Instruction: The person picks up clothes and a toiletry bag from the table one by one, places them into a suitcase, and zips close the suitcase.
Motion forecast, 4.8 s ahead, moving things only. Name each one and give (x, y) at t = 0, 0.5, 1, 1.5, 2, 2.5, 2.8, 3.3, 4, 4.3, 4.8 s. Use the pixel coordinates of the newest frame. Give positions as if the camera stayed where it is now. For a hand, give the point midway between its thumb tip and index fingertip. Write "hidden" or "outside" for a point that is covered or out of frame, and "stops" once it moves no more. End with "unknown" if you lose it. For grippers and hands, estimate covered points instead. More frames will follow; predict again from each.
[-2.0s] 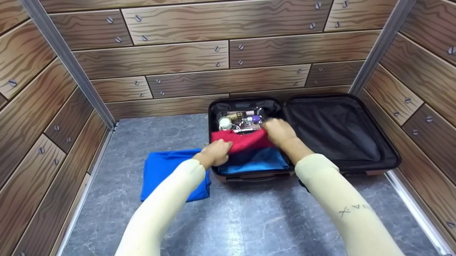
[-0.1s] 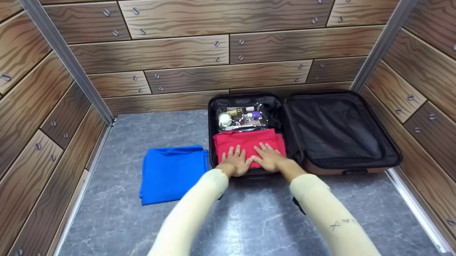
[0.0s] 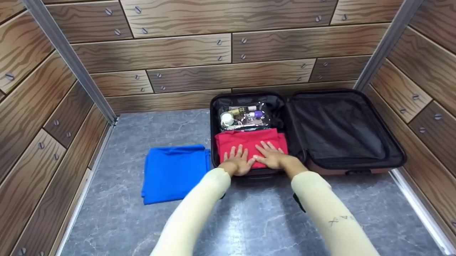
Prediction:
blue folded garment: (176, 174) (176, 174) (176, 174) (176, 174) (176, 174) (177, 169) (177, 166) (177, 164) (177, 172) (185, 153) (231, 116)
left hand: (257, 156) (258, 157) (253, 159) (193, 174) (179, 195) (179, 182) (178, 182) (177, 185) (174, 168) (180, 147) (220, 110)

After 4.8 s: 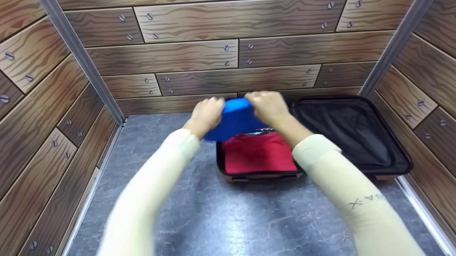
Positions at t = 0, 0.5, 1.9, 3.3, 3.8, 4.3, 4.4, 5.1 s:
blue folded garment: (237, 119) (251, 145) (251, 147) stops
left hand: (226, 113) (246, 169) (253, 155) (226, 150) stops

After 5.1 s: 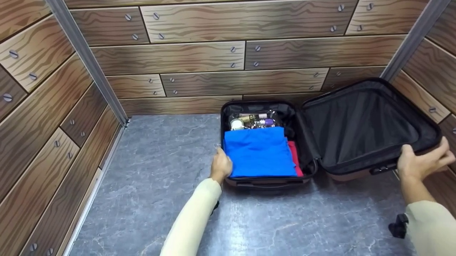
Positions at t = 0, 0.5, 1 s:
pink hard-shell suitcase: (316, 138) (311, 133) (305, 129)
right hand: (426, 144) (413, 117) (379, 108)

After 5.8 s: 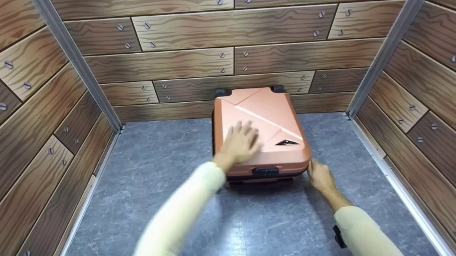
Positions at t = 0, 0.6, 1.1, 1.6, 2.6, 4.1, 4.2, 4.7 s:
right hand: (314, 167) (315, 178) (313, 184) (306, 188) (252, 192) (282, 132) stops

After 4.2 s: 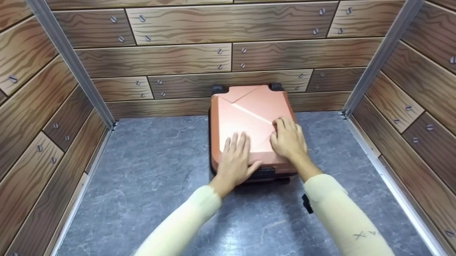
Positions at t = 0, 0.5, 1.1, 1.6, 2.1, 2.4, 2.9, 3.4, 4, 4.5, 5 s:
left hand: (261, 151) (227, 172) (237, 186) (235, 188) (237, 186) (230, 186) (213, 172) (213, 155) stops
right hand: (279, 131) (280, 131) (280, 131) (280, 131) (280, 131) (280, 131) (280, 131) (280, 132) (280, 132) (234, 145) (224, 149)

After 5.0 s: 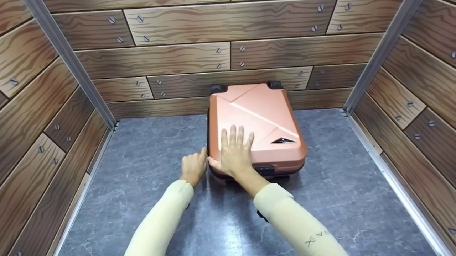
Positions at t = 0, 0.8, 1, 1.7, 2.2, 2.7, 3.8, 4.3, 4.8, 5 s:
pink hard-shell suitcase: (256, 130) (255, 132) (256, 133) (249, 141) (247, 144) (247, 145) (249, 144) (251, 144) (254, 144) (255, 145)
left hand: (212, 158) (210, 158) (211, 156) (198, 155) (188, 156) (188, 157) (191, 159) (193, 168) (199, 180) (202, 185)
right hand: (223, 147) (225, 151) (228, 153) (245, 173) (259, 179) (260, 180) (271, 174) (282, 173) (296, 168) (302, 166)

